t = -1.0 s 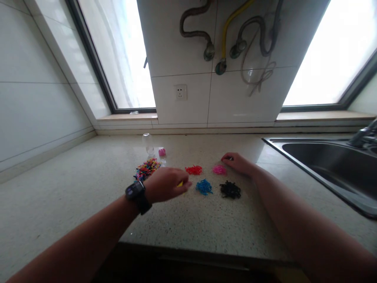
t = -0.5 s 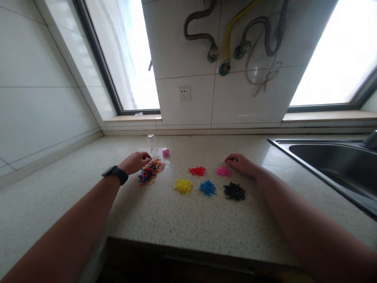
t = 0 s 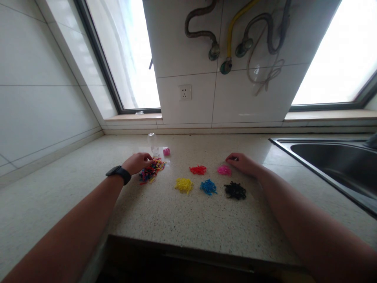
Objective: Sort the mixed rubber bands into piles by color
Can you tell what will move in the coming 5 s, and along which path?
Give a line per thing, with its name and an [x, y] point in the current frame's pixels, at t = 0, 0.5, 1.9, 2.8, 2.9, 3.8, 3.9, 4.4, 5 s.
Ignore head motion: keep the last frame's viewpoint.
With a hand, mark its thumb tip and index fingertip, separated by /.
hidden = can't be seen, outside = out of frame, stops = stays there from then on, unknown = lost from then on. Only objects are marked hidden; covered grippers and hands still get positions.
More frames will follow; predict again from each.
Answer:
red rubber band: hidden hidden [197, 174] [212, 184] [211, 183] [194, 169] [194, 169] hidden hidden
left hand: [156, 162]/[152, 163] [156, 161]/[153, 163] [199, 172]/[193, 178] [214, 179]/[210, 186] [212, 179]/[208, 184] [195, 167]/[193, 167] [194, 166]/[193, 166] [186, 164]/[186, 167] [220, 230]/[210, 232]

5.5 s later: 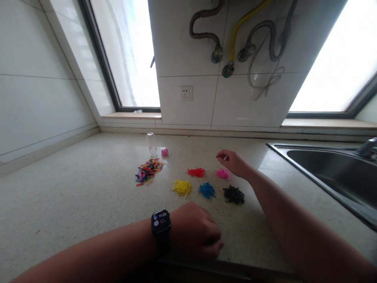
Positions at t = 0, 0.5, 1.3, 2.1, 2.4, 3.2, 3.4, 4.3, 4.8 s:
yellow rubber band: hidden hidden hidden [158, 165] [158, 165] [214, 157] [217, 158] [192, 177] hidden
right hand: [218, 158]/[216, 159] [166, 168]/[165, 168] [158, 170]/[160, 169] [159, 167]/[159, 167] [159, 165]/[159, 166] [214, 160]/[214, 160] [219, 161]/[219, 162] [196, 179]/[192, 178] [223, 162]/[219, 162]

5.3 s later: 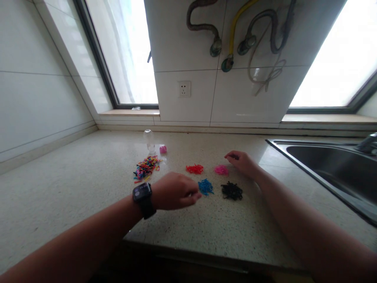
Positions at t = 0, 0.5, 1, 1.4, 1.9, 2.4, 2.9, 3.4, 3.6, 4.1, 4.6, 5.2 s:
yellow rubber band: hidden hidden hidden hidden hidden hidden hidden hidden hidden hidden [167, 164] [177, 178]
left hand: [199, 197]/[188, 199] [156, 164]/[158, 163] [156, 167]/[155, 166] [156, 163]/[154, 164] [157, 163]/[153, 165] [156, 165]/[153, 164] [156, 162]/[151, 162] [154, 162]/[154, 161] [154, 162]/[154, 162] [155, 161]/[156, 163] [168, 165]/[170, 163] [178, 177]/[181, 172]

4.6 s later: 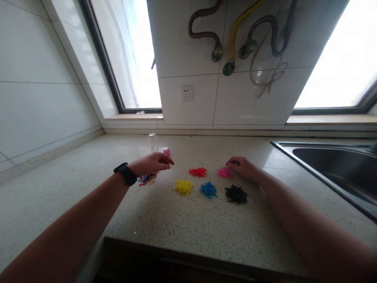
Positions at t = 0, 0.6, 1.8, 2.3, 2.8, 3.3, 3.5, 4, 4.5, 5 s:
yellow rubber band: [171, 167] [181, 180] hidden hidden hidden hidden hidden hidden hidden hidden
red rubber band: hidden hidden hidden hidden [160, 163] [160, 163] [167, 162] [208, 167] [210, 166] [211, 167]
left hand: [172, 168]/[173, 166] [181, 179]/[185, 175] [218, 237]/[218, 235] stops
right hand: [228, 165]/[226, 166] [228, 165]/[226, 167] [229, 163]/[227, 164] [194, 159]/[191, 158] [165, 167]/[160, 166] [168, 164]/[161, 164] [177, 165]/[168, 164] [211, 168]/[211, 167] [213, 167]/[212, 166] [215, 166]/[215, 167]

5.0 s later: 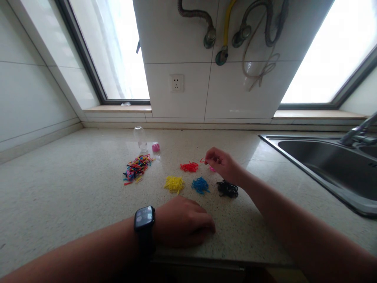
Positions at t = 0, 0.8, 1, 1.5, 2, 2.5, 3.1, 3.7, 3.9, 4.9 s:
red rubber band: [203, 161] [194, 164] hidden hidden hidden hidden hidden hidden hidden hidden
blue rubber band: hidden hidden hidden hidden hidden hidden hidden [151, 164] [151, 162] [188, 167]
left hand: [208, 234]/[211, 233] [207, 233]/[212, 233] [207, 233]/[212, 233] [207, 233]/[212, 233] [206, 234]/[212, 233] [184, 182]/[189, 181] [152, 161]/[146, 160] [152, 159]/[146, 162] [150, 158]/[146, 160] [191, 162]/[185, 168]
right hand: [207, 161]/[207, 161] [207, 168]/[191, 163] [211, 168]/[191, 161] [206, 171]/[191, 165] [216, 160]/[209, 157] [222, 158]/[216, 156] [222, 158]/[216, 156] [221, 159]/[216, 157] [221, 159]/[216, 157] [220, 156]/[215, 155]

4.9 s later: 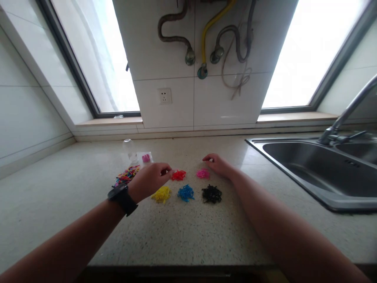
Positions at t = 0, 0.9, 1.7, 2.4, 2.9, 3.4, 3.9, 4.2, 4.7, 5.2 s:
blue rubber band: [173, 175] [188, 186] hidden hidden hidden hidden hidden hidden hidden hidden
red rubber band: hidden hidden hidden hidden hidden hidden hidden [134, 171] [153, 172] [189, 160]
left hand: [174, 171]/[170, 177] [189, 181]/[188, 183] [175, 244]/[189, 243] [175, 244]/[188, 244] [175, 245]/[188, 245] [176, 243]/[188, 246] [178, 245]/[186, 247] [177, 245]/[186, 246] stops
right hand: [207, 163]/[202, 161] [207, 163]/[203, 162] [207, 163]/[204, 162] [207, 163]/[204, 163] [206, 159]/[203, 158] [151, 169]/[149, 170] [137, 179]/[138, 177] [136, 177]/[138, 176] [157, 170]/[157, 171] [192, 161]/[193, 162]

